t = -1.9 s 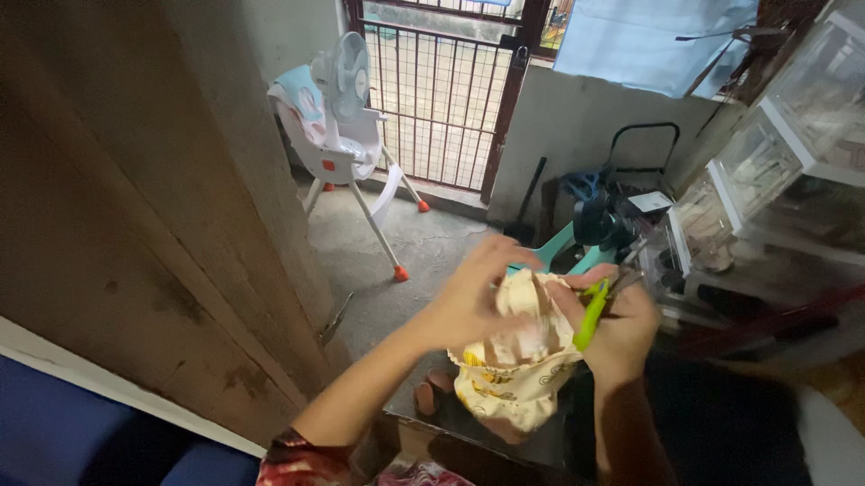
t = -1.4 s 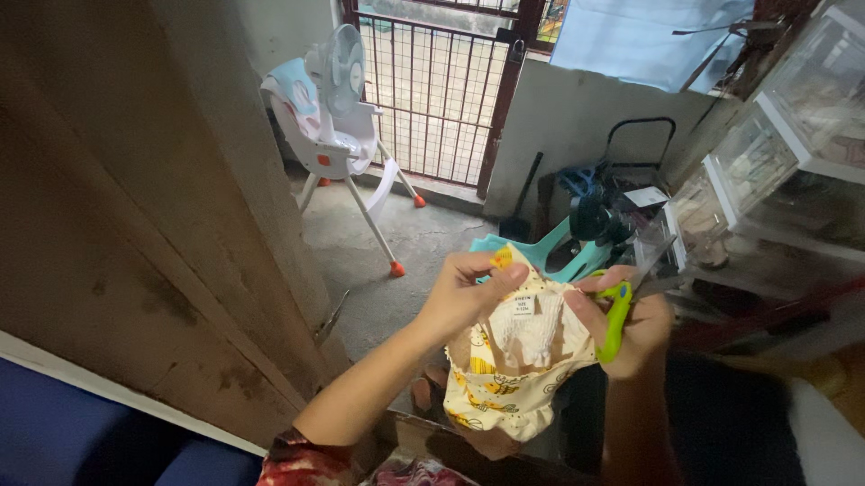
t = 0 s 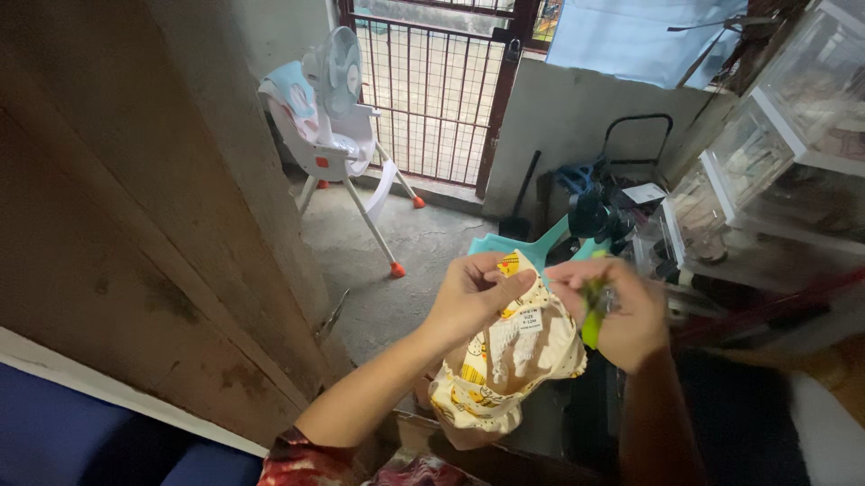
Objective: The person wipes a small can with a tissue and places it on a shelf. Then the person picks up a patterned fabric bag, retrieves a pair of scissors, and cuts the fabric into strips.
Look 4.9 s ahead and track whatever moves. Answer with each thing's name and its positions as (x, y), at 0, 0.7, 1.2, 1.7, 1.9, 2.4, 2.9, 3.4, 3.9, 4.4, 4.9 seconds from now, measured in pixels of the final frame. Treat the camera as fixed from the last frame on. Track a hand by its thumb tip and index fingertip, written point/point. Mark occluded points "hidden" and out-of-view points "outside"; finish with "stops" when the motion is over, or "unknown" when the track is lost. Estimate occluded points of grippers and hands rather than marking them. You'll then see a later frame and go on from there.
green-handled scissors: (593, 300) (588, 291) (585, 294) (587, 294) (584, 304) (601, 305) (606, 301) (596, 297) (591, 294) (588, 294) (654, 278)
left hand: (529, 277)/(536, 278) (529, 278)/(535, 276) (530, 279)/(536, 274) (531, 278)/(537, 274) (528, 278)/(533, 275) (527, 278)/(531, 260) (540, 305)/(548, 277) (537, 311)/(554, 270) (530, 302)/(547, 260) (526, 301)/(550, 264) (527, 288)/(549, 257)
right hand: (557, 288)/(569, 280) (552, 290)/(566, 277) (552, 294)/(567, 276) (550, 297)/(568, 280) (552, 294)/(564, 280) (562, 289)/(581, 277) (571, 291)/(587, 274) (602, 295)/(601, 277) (607, 300)/(597, 262) (596, 298)/(596, 264) (609, 279)/(643, 245)

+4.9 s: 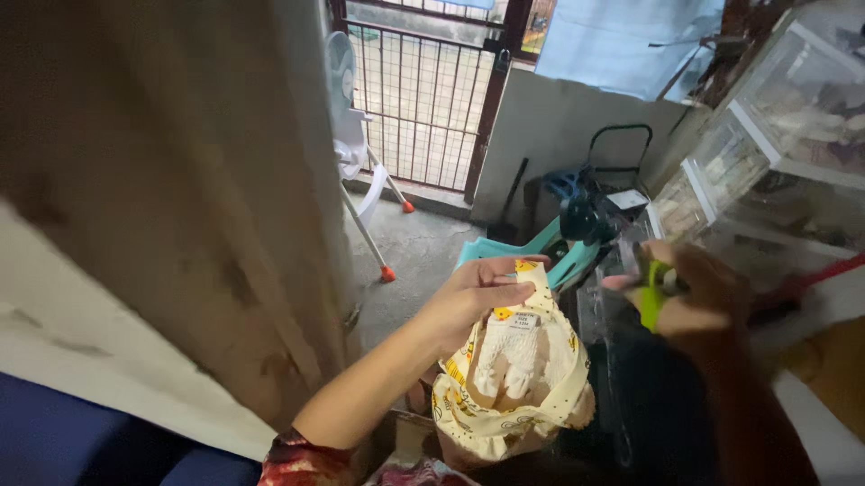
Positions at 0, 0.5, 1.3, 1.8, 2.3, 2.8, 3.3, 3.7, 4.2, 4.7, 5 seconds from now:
cream and yellow patterned fabric: (514, 367) (478, 323) (461, 376) (463, 374) (471, 375) (491, 354) (498, 364) (492, 386) (478, 382) (500, 356) (483, 408)
green-handled scissors: (646, 283) (541, 274) (286, 295) (269, 265) (411, 293) (556, 283) (579, 309) (571, 331) (595, 343) (577, 330) (582, 326)
left hand: (528, 292)/(548, 264) (478, 238)/(478, 207) (483, 256)/(506, 252) (486, 259)/(509, 255) (490, 279)/(506, 261) (488, 272)/(482, 249) (518, 297)/(509, 272) (504, 332)/(514, 312) (499, 332)/(513, 310) (503, 365)/(496, 351) (484, 384)/(505, 329)
right hand: (604, 285)/(636, 252) (533, 272)/(529, 265) (325, 282)/(283, 269) (312, 250)/(260, 236) (425, 270)/(402, 280) (558, 275)/(562, 258) (533, 311)/(555, 296) (534, 323)/(556, 319) (547, 325)/(573, 319) (528, 355)/(550, 332) (528, 353)/(553, 329)

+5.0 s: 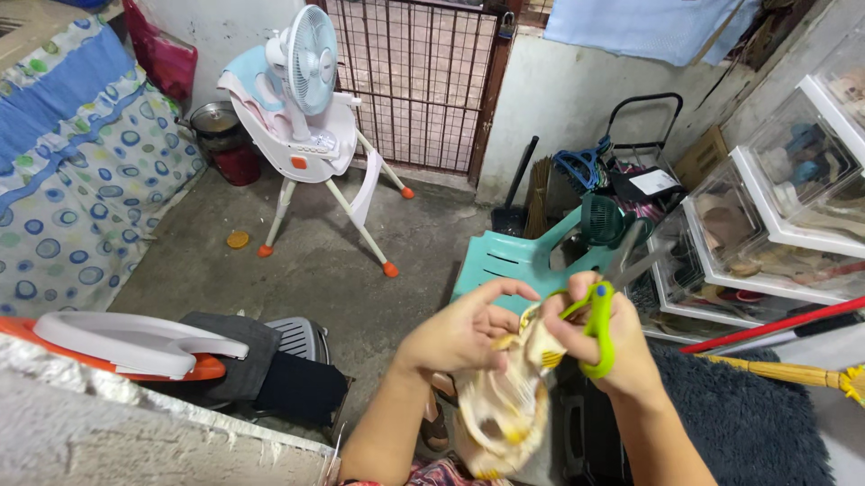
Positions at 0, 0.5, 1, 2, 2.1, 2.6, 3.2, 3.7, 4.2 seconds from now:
cream and yellow patterned fabric: (510, 385) (532, 349) (505, 344) (507, 334) (508, 332) (518, 348) (528, 372) (520, 390) (509, 379)
green-handled scissors: (604, 297) (613, 327) (573, 378) (562, 382) (561, 376) (627, 353) (614, 328) (604, 334) (595, 337)
left hand: (513, 363)/(528, 305) (533, 332)/(545, 299) (521, 316)/(509, 297) (517, 317)/(511, 306) (512, 316)/(508, 305) (513, 317)/(516, 312) (536, 341)/(534, 316) (531, 338)/(532, 334) (528, 332)/(533, 331)
right hand: (550, 326)/(573, 300) (559, 335)/(591, 315) (583, 409)/(546, 401) (542, 404)/(538, 406) (541, 403)/(537, 402) (576, 348)/(591, 324) (556, 339)/(584, 317) (553, 341)/(578, 320) (547, 339)/(576, 321)

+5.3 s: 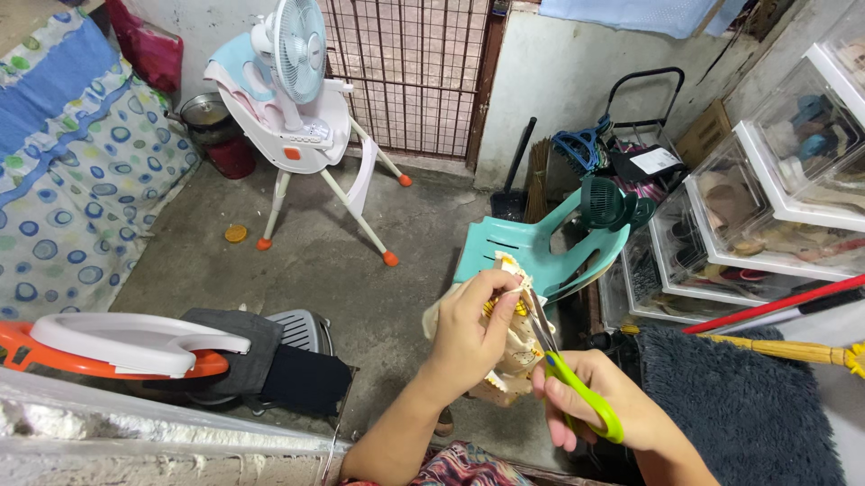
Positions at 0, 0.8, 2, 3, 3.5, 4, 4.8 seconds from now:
cream and yellow patterned fabric: (514, 344) (514, 336) (512, 329) (518, 330) (525, 369) (530, 338) (525, 329)
green-handled scissors: (560, 367) (559, 352) (553, 343) (557, 344) (677, 337) (638, 307) (605, 306)
left hand: (514, 293)/(513, 286) (534, 318)/(531, 315) (534, 322)/(534, 308) (536, 326)/(535, 317) (529, 310)/(541, 293) (537, 312)/(547, 290) (538, 314)/(545, 271)
right hand: (546, 382)/(539, 395) (544, 372)/(529, 363) (528, 356)/(522, 349) (532, 365)/(529, 356) (601, 337)/(639, 314) (582, 305)/(609, 287) (558, 305)/(580, 282)

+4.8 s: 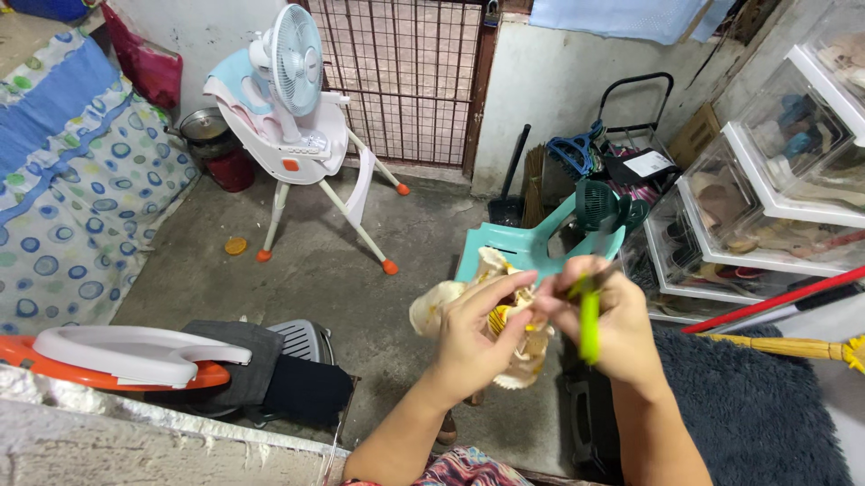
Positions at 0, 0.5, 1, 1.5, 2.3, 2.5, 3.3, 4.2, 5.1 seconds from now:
cream and yellow patterned fabric: (514, 331) (503, 343) (514, 363) (508, 327) (496, 317) (493, 323) (505, 352) (507, 357) (513, 363)
green-handled scissors: (589, 305) (620, 297) (590, 297) (617, 292) (580, 312) (652, 291) (566, 318) (561, 312) (612, 277)
left hand: (525, 315)/(529, 273) (508, 321)/(510, 264) (496, 317)/(509, 261) (520, 341)/(507, 258) (507, 320)/(499, 252) (501, 320)/(496, 249) (508, 319)/(510, 259) (515, 331)/(507, 256) (499, 323)/(523, 268)
right hand: (545, 306)/(564, 283) (574, 285)/(603, 272) (542, 302)/(568, 282) (556, 303)/(581, 287) (531, 303)/(560, 294) (595, 269)/(631, 268) (540, 341)/(559, 288) (558, 313)/(555, 284) (578, 306)/(586, 270)

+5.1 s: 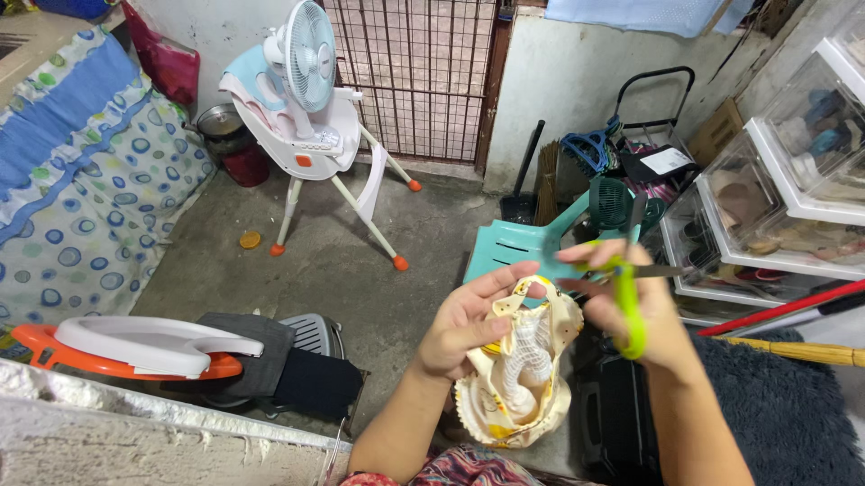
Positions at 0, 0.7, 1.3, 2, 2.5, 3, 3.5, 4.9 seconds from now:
cream and yellow patterned fabric: (519, 364) (502, 294) (520, 331) (530, 383) (530, 367) (527, 346) (532, 361) (513, 364)
green-handled scissors: (623, 281) (602, 378) (614, 343) (635, 327) (661, 295) (604, 349) (663, 340) (605, 334)
left hand: (506, 324)/(532, 269) (517, 338)/(513, 329) (529, 327)/(527, 322) (540, 328)/(556, 317) (526, 316)/(528, 323) (533, 320)/(537, 310) (543, 328)/(548, 310) (536, 331)/(514, 322)
right hand: (587, 309)/(597, 272) (570, 369)/(590, 364) (562, 349)/(599, 326) (580, 332)/(613, 307) (597, 305)/(629, 290) (570, 345)/(593, 351) (590, 340)/(633, 321) (557, 320)/(593, 314)

